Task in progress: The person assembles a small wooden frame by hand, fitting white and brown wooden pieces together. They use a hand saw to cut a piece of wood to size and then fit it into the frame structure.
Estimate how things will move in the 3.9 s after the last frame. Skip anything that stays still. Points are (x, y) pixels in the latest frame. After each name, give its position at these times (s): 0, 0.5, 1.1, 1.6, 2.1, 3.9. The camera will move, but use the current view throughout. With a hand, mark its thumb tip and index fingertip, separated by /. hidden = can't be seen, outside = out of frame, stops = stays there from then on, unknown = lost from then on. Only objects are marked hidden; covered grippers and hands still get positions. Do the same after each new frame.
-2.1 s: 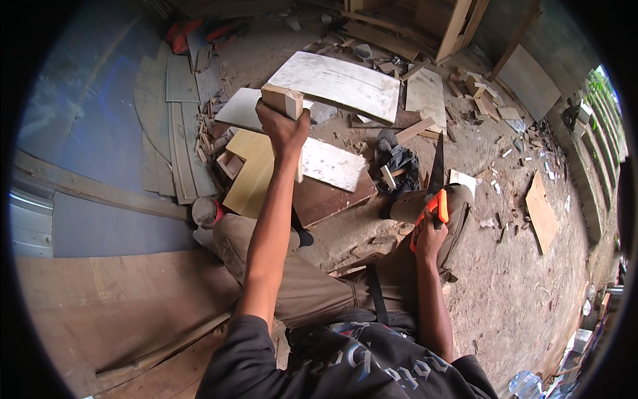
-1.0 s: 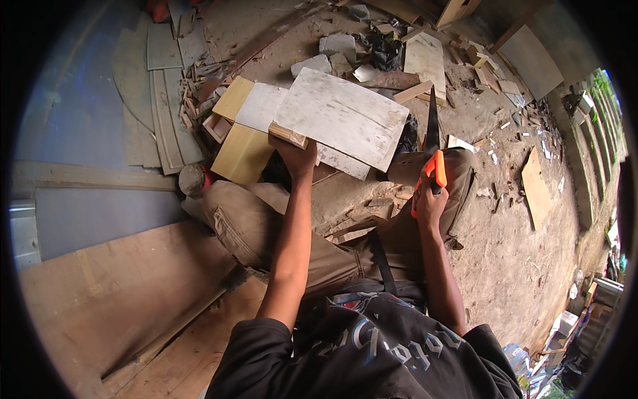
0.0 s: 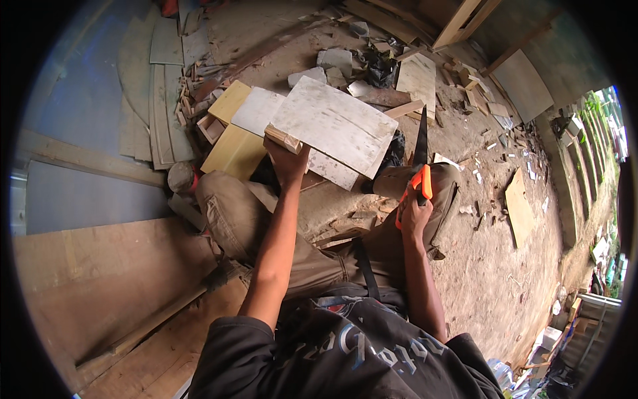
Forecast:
white and brown wooden frame: (314, 132) (313, 131) (312, 132) (310, 114) (302, 130) (309, 136)
hand saw with orange handle: (421, 170) (417, 167) (415, 166) (427, 170) (422, 167) (406, 165)
left hand: (308, 140)/(269, 130) (313, 153)/(277, 137) (314, 150)/(280, 135) (307, 112)/(283, 93) (310, 133)/(313, 107) (317, 140)/(333, 114)
right hand: (412, 184)/(409, 189) (409, 184)/(405, 194) (405, 181)/(402, 186) (412, 182)/(409, 190) (410, 182)/(407, 190) (398, 182)/(397, 194)

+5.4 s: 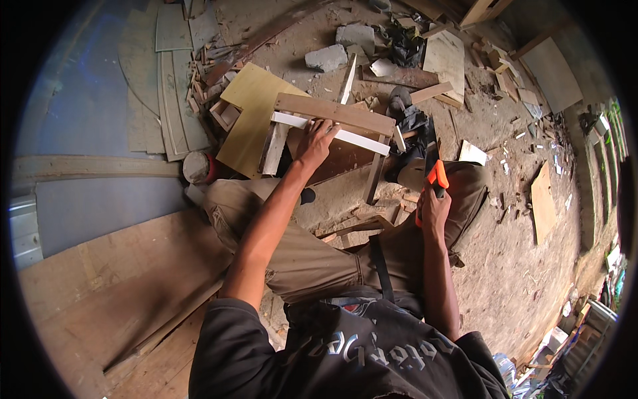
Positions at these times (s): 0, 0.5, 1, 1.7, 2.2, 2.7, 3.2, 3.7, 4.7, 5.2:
white and brown wooden frame: (329, 128) (330, 126) (329, 126) (331, 126) (325, 136) (323, 141) (321, 142) (325, 133) (325, 139) (322, 146)
hand saw with orange handle: (435, 165) (434, 163) (434, 165) (442, 144) (455, 134) (448, 137) stops
left hand: (325, 135)/(338, 126) (324, 139)/(334, 132) (322, 141)/(335, 133) (363, 122)/(356, 103) (366, 122)/(358, 104) (364, 124)/(356, 109) (362, 125)/(356, 109) (369, 121)/(359, 109) (368, 127)/(359, 114) (368, 133)/(356, 121)
right hand: (428, 179)/(426, 192) (426, 182)/(424, 194) (426, 183)/(424, 195) (445, 150)/(439, 166) (442, 126)/(449, 137) (412, 149)/(412, 147) (404, 147)/(404, 149) (411, 133)/(411, 130) (422, 98)/(426, 97) (405, 74)/(406, 72)

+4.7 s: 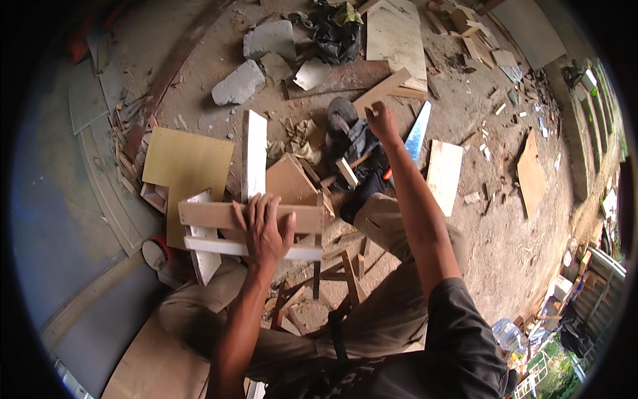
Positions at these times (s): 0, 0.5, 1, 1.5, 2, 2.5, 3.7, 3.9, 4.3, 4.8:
small black plastic bag: (337, 38) (333, 47) (336, 62) (326, 78) (334, 78) (330, 84) (342, 83) stops
left hand: (291, 216)/(277, 198) (294, 223)/(277, 207) (292, 216)/(276, 200) (292, 219)/(275, 204) (290, 225)/(277, 211) (293, 226)/(277, 213) (271, 209)/(257, 188) (308, 230)/(303, 215) (331, 241)/(330, 233) (287, 172)/(283, 165)
right hand: (366, 109)/(372, 105) (341, 71)/(342, 67) (348, 91)/(348, 90) (329, 110)/(327, 103) (342, 77)/(343, 72) (332, 85)/(333, 88) (356, 189)/(353, 179) (342, 226)/(343, 220) (343, 239)/(343, 233) (363, 184)/(364, 186)

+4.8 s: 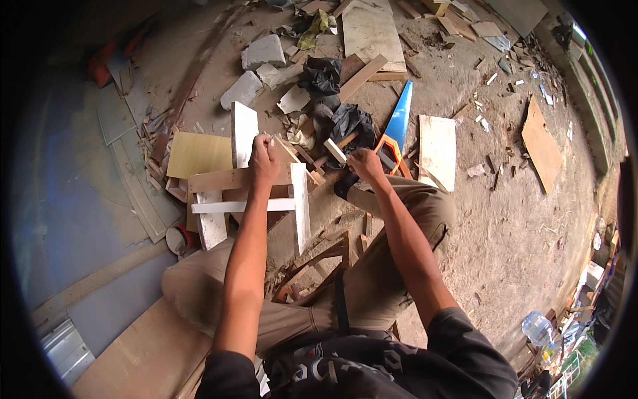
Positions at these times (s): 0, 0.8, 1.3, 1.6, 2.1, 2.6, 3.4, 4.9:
hammer with wooden handle: (344, 143) (347, 153) (339, 142) (343, 148) (350, 159) (358, 171) (349, 191) (328, 197)
crumpled dark gray plastic bag: (351, 124) (351, 124) (353, 117) (358, 125) (347, 123) (331, 138) (318, 158) (318, 158)
left hand: (271, 143)/(267, 138) (274, 149)/(271, 147) (272, 144)/(269, 139) (254, 146)/(251, 140) (228, 234)/(217, 223) (250, 215)/(250, 209) (284, 197)/(283, 193) (295, 200)/(294, 196)
right hand: (349, 157)/(351, 160) (353, 138)/(358, 146) (358, 125)/(358, 126) (363, 140)/(365, 138) (344, 146)/(343, 154) (346, 163)/(347, 165) (342, 190)/(348, 197) (327, 210)/(333, 201)

